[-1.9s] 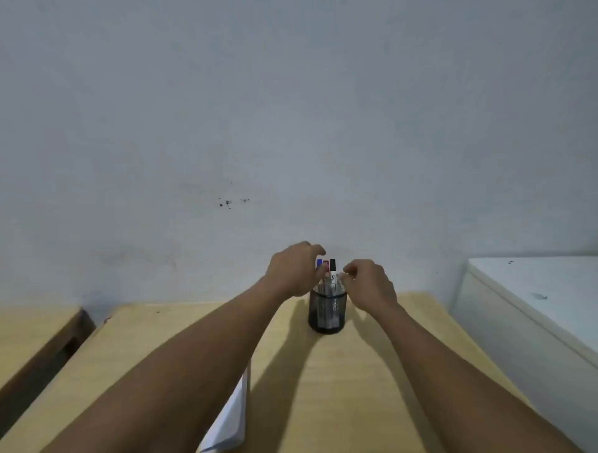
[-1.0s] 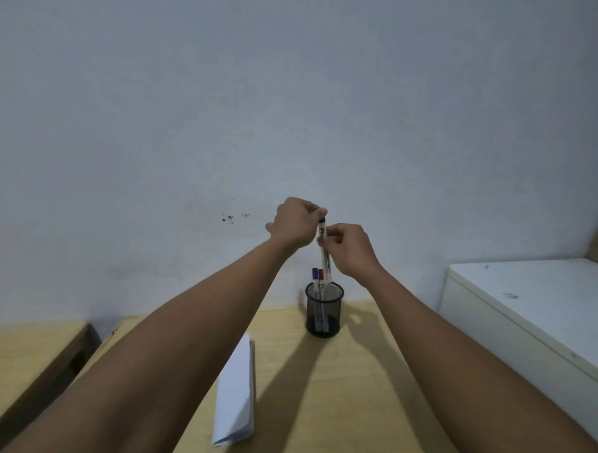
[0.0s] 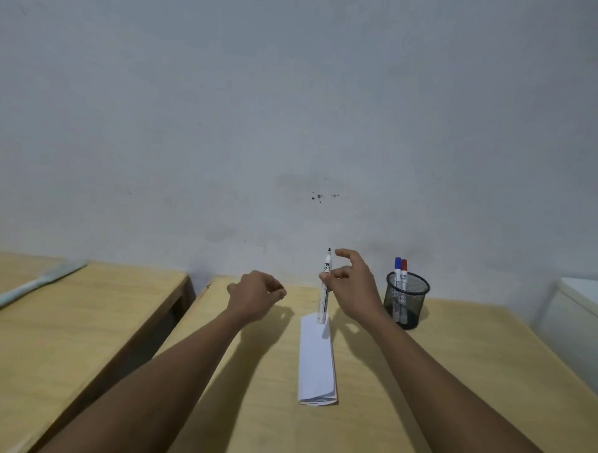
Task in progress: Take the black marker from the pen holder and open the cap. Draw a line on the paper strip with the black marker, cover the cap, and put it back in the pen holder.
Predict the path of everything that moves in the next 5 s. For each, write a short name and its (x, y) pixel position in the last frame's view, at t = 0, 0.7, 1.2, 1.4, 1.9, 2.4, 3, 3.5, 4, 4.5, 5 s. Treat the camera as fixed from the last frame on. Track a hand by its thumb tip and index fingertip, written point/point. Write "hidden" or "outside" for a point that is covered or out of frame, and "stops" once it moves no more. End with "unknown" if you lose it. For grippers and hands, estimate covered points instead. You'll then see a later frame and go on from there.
black marker: (325, 286) (326, 277) (330, 296) (333, 296) (329, 298) (333, 297) (353, 283) (380, 260) (405, 244) (420, 268) (411, 287)
black marker cap: (317, 253) (274, 314) (273, 313) (273, 313) (273, 313) (273, 313) (271, 313) (332, 268) (380, 241) (425, 249) (413, 264)
red marker cap: (405, 265) (405, 265) (405, 265) (405, 265) (405, 265) (405, 265) (405, 265) (405, 265) (405, 265) (405, 265) (411, 255)
left hand: (285, 288)/(285, 291) (300, 322)/(289, 305) (317, 378)/(312, 334) (318, 381)/(312, 333) (319, 380)/(312, 334) (318, 379)/(313, 333) (278, 310)/(279, 306) (335, 274)/(332, 269) (395, 239)/(394, 236) (412, 246)/(394, 241) (418, 257)/(413, 265)
right hand: (322, 273)/(334, 254) (328, 281)/(325, 267) (313, 297)/(313, 308) (314, 295)/(315, 306) (308, 299)/(309, 309) (313, 296)/(313, 306) (332, 278)/(330, 289) (358, 252)/(350, 268) (412, 257)/(428, 231) (421, 262)/(434, 231) (421, 267)/(421, 247)

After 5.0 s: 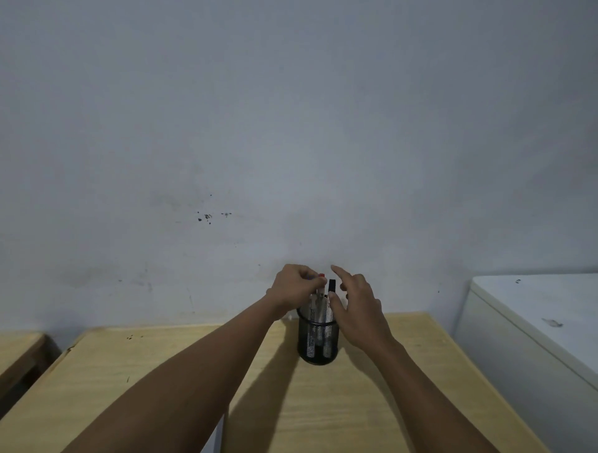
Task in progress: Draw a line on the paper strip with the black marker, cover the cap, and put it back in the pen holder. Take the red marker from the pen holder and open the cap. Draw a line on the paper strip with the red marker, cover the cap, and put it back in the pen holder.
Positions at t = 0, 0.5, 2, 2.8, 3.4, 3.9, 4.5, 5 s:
red marker: (320, 306) (283, 239) (227, 355) (222, 348) (219, 349) (220, 350) (256, 328) (269, 314)
red marker cap: (321, 276) (251, 209) (148, 392) (148, 395) (148, 395) (148, 395) (172, 363) (203, 323)
left hand: (328, 278)/(324, 288) (245, 196)/(256, 210) (154, 389)/(149, 379) outside/(202, 405) outside/(201, 405) outside/(200, 407) (153, 387)/(155, 383) (197, 332)/(199, 322)
right hand: (331, 290)/(331, 266) (290, 253)/(293, 246) (201, 362)/(211, 350) (206, 349)/(205, 364) (202, 351)/(203, 366) (204, 352)/(204, 370) (243, 317)/(231, 337) (251, 287)/(235, 316)

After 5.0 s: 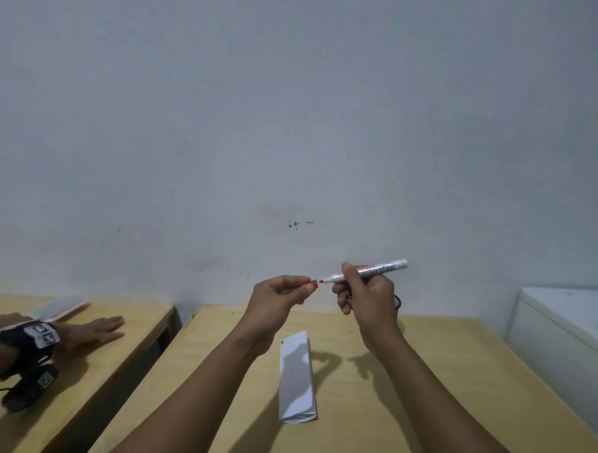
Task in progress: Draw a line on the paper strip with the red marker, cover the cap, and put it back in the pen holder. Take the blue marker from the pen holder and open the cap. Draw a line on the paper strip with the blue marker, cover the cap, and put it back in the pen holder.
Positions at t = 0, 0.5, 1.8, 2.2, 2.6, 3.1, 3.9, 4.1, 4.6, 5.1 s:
red marker: (365, 272) (402, 267) (392, 300) (381, 302) stops
blue marker: (375, 303) (375, 303) (375, 303) (374, 288) (354, 242) (344, 248) (332, 283) (329, 304) (325, 312) (312, 314)
red marker cap: (314, 284) (362, 275) (392, 278) (381, 282) stops
blue marker cap: (377, 282) (377, 282) (377, 282) (373, 266) (334, 223) (303, 240) (264, 285) (259, 319) (257, 342) (259, 344)
left hand: (313, 287)/(312, 283) (363, 280)/(361, 274) (376, 279)/(374, 277) (376, 266)/(376, 262) (334, 221)/(338, 219) (300, 233)/(302, 234) (268, 282)/(267, 283) (262, 316)/(262, 314) (258, 340)/(254, 322) (299, 372)/(296, 346)
right hand: (345, 263)/(335, 280) (379, 255)/(364, 274) (395, 283)/(389, 271) (397, 273)/(398, 259) (365, 257)/(369, 251) (330, 242)/(329, 239) (317, 284)/(319, 278) (313, 308)/(317, 303) (309, 315)/(312, 310) (298, 313)/(296, 317)

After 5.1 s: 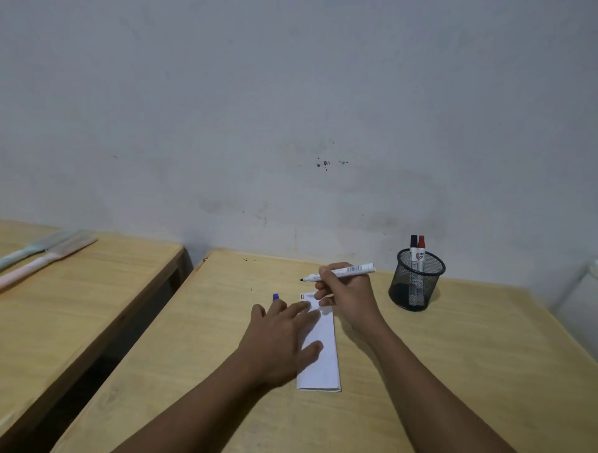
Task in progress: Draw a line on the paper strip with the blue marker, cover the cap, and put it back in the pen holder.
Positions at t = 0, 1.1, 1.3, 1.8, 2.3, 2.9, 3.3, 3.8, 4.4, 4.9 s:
blue marker: (339, 273) (335, 276) (335, 276) (335, 276) (335, 276) (353, 272) (376, 275) (416, 219) (446, 191) (461, 217)
blue marker cap: (276, 298) (276, 298) (276, 298) (276, 298) (276, 298) (276, 298) (276, 297) (336, 228) (388, 189) (482, 181)
left hand: (321, 337)/(318, 306) (325, 349)/(313, 315) (324, 349)/(313, 313) (325, 351)/(313, 312) (326, 354)/(313, 312) (326, 351)/(313, 312) (283, 297)/(281, 288) (335, 234)/(338, 225) (389, 195)/(398, 180) (456, 219)/(447, 180)
right hand: (323, 270)/(320, 274) (311, 277)/(311, 291) (311, 277)/(311, 290) (311, 278)/(311, 290) (311, 278)/(312, 289) (329, 270)/(327, 279) (351, 266)/(350, 274) (380, 208)/(373, 227) (449, 164)/(418, 194) (463, 205)/(480, 171)

